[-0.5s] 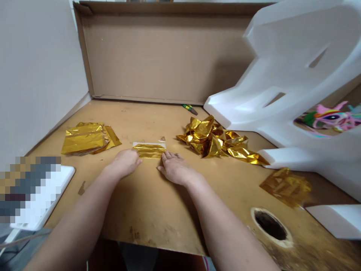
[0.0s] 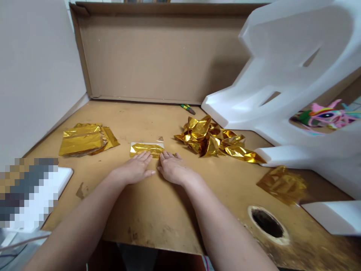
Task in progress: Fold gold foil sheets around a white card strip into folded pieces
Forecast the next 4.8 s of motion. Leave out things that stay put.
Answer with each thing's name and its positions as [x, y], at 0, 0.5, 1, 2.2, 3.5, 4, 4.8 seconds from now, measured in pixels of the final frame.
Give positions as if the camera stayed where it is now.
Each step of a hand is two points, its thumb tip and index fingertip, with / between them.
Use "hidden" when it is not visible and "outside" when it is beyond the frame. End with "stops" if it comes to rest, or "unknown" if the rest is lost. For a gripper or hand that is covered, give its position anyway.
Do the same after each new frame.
left hand: [153, 171]/[151, 156] [137, 165]/[136, 155] [135, 162]/[136, 157] [135, 162]/[136, 161] [136, 155]/[135, 159] [134, 154]/[137, 141] [129, 152]/[135, 154]
right hand: [159, 166]/[160, 153] [154, 163]/[157, 152] [148, 166]/[150, 154] [159, 162]/[158, 156] [160, 152]/[161, 147] [163, 153]/[160, 141] [168, 155]/[160, 154]

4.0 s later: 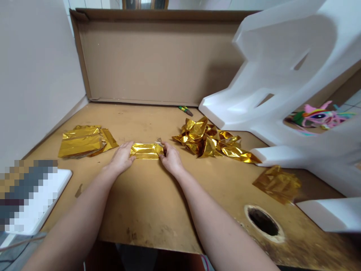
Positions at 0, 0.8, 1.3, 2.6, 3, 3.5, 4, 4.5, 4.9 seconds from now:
left hand: [133, 155]/[135, 143] [128, 153]/[134, 155] [140, 161]/[149, 158] [149, 164]/[154, 157] [140, 163]/[142, 161] [137, 162]/[139, 160] [139, 162]/[138, 163] [155, 170]/[157, 160] [135, 161]/[135, 162]
right hand: [161, 154]/[158, 142] [166, 155]/[158, 155] [168, 156]/[159, 157] [158, 164]/[160, 159] [159, 163]/[160, 160] [140, 167]/[141, 154] [160, 162]/[159, 160] stops

